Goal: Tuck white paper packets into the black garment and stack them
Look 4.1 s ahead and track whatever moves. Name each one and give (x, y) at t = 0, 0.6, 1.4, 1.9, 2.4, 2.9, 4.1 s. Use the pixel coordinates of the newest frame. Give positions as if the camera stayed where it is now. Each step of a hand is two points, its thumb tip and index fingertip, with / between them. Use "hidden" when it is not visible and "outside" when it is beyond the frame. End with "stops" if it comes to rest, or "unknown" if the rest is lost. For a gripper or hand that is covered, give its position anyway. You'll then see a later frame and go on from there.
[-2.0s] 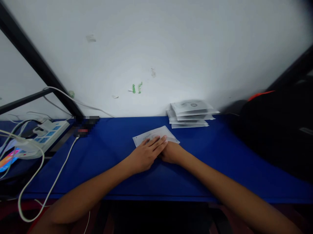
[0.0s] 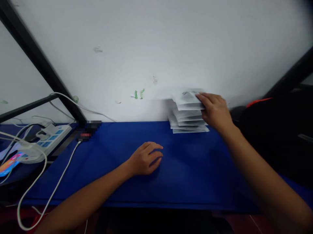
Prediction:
white translucent packet: (188, 99) (194, 107) stops
left hand: (159, 158)/(163, 157) (155, 152)/(154, 144) (159, 155)/(157, 140) stops
right hand: (202, 112)/(194, 99) (191, 122)/(184, 111) (156, 149)/(154, 136) (155, 148)/(154, 135) (157, 150)/(154, 137) (157, 150)/(154, 137) (190, 121)/(187, 112)

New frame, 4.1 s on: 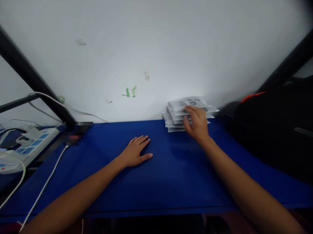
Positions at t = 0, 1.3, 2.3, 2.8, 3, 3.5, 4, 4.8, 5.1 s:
white translucent packet: (188, 104) (141, 147) (141, 133) (140, 134) (141, 135) (148, 130) (150, 132) (147, 134) (147, 126)
black garment: hidden hidden hidden hidden hidden hidden (150, 139) (147, 162) (147, 155)
left hand: (152, 156)/(151, 140) (131, 129)/(133, 132) (134, 139)/(140, 136) (148, 150)/(150, 150) (144, 146)/(146, 149) (130, 134)/(128, 132) (139, 140)/(138, 141) (136, 143)/(140, 140) (139, 138)/(139, 131)
right hand: (185, 119)/(181, 110) (150, 156)/(145, 156) (160, 144)/(157, 145) (157, 150)/(151, 152) (160, 149)/(152, 150) (167, 131)/(166, 133) (157, 147)/(146, 142) (157, 167)/(147, 165) (163, 153)/(147, 155)

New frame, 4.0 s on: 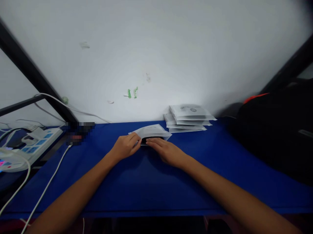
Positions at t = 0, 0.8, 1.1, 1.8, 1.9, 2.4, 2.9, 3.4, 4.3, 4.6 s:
white translucent packet: (151, 133) (149, 133) (149, 126) stops
black garment: (151, 140) (148, 162) (149, 156) (150, 150) (149, 149) (150, 147) (150, 141) (149, 144) (152, 150) (152, 155)
left hand: (140, 140)/(139, 141) (137, 143)/(141, 141) (140, 139)/(140, 131) (147, 155)/(151, 138) (145, 152)/(148, 135) (135, 150)/(146, 138) (130, 139)/(136, 130) (129, 139)/(132, 131) (143, 155)/(144, 151) (136, 138)/(135, 138)
right hand: (158, 148)/(147, 143) (158, 167)/(148, 165) (164, 154)/(148, 156) (157, 153)/(153, 144) (157, 155)/(152, 146) (175, 143)/(165, 142) (177, 140)/(168, 141) (166, 149)/(165, 142) (175, 151)/(167, 147) (175, 140)/(173, 138)

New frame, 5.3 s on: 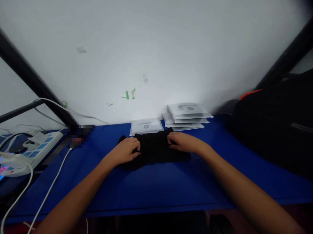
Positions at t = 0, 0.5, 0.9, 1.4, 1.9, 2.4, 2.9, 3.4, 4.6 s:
black garment: (153, 150) (153, 168) stops
white translucent packet: (187, 109) (187, 109) (186, 110) (145, 132) (139, 138) (143, 138) (150, 131) (149, 140) (148, 126)
black garment: hidden hidden hidden hidden hidden hidden (150, 129) (150, 144) (155, 163)
left hand: (140, 153)/(139, 152) (147, 158)/(147, 148) (149, 162)/(149, 140) (135, 141)/(141, 142) (144, 147)/(148, 147) (146, 147)/(147, 148) (131, 131)/(129, 130) (138, 139)/(136, 142) (136, 129)/(141, 124)
right hand: (174, 146)/(172, 146) (187, 122)/(183, 114) (189, 115)/(184, 111) (156, 143)/(151, 140) (155, 149)/(150, 147) (158, 148)/(152, 148) (171, 130)/(169, 131) (165, 146)/(156, 144) (157, 171)/(145, 165)

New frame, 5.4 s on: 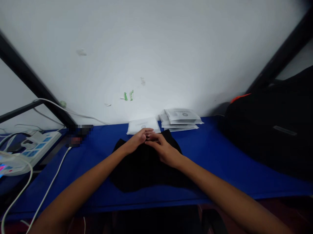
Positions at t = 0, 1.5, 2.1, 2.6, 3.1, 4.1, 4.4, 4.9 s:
black garment: (148, 149) (150, 162) (155, 163) (157, 159) (156, 159) (152, 167) stops
white translucent packet: (182, 114) (182, 114) (182, 114) (182, 114) (182, 114) (178, 115) (160, 147) (158, 145)
left hand: (150, 138)/(153, 130) (121, 150)/(121, 139) (132, 149)/(135, 139) (142, 139)/(139, 137) (139, 153)/(136, 150) (146, 182)/(149, 151) (147, 182)/(148, 151) (146, 164)/(144, 146)
right hand: (159, 150)/(144, 144) (181, 162)/(170, 151) (179, 141)/(177, 140) (176, 135)/(175, 131) (174, 150)/(176, 150) (182, 120)/(177, 116) (160, 154)/(151, 148) (177, 151)/(167, 144)

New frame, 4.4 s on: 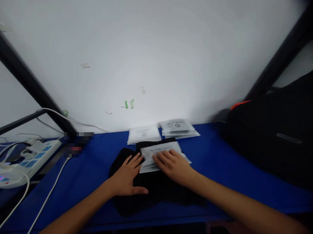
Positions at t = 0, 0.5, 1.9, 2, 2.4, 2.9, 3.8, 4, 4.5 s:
white translucent packet: (161, 157) (159, 155) (154, 149) (153, 152) (152, 150) (152, 149) (146, 133) stops
black garment: hidden hidden hidden hidden (151, 160) (155, 164) (159, 162) (157, 156) (155, 155)
left hand: (148, 195)/(149, 161) (147, 175)/(145, 155) (145, 161)/(143, 157) (148, 165)/(145, 160) (145, 156)/(144, 158) (147, 167)/(156, 155) (137, 138)/(139, 135) (147, 140)/(143, 133) (154, 166)/(155, 142)
right hand: (161, 164)/(152, 158) (180, 161)/(168, 153) (175, 155)/(169, 153) (175, 160)/(169, 156) (162, 168)/(156, 165) (159, 163)/(154, 158) (170, 168)/(157, 163) (175, 163)/(156, 158) (173, 156)/(161, 152)

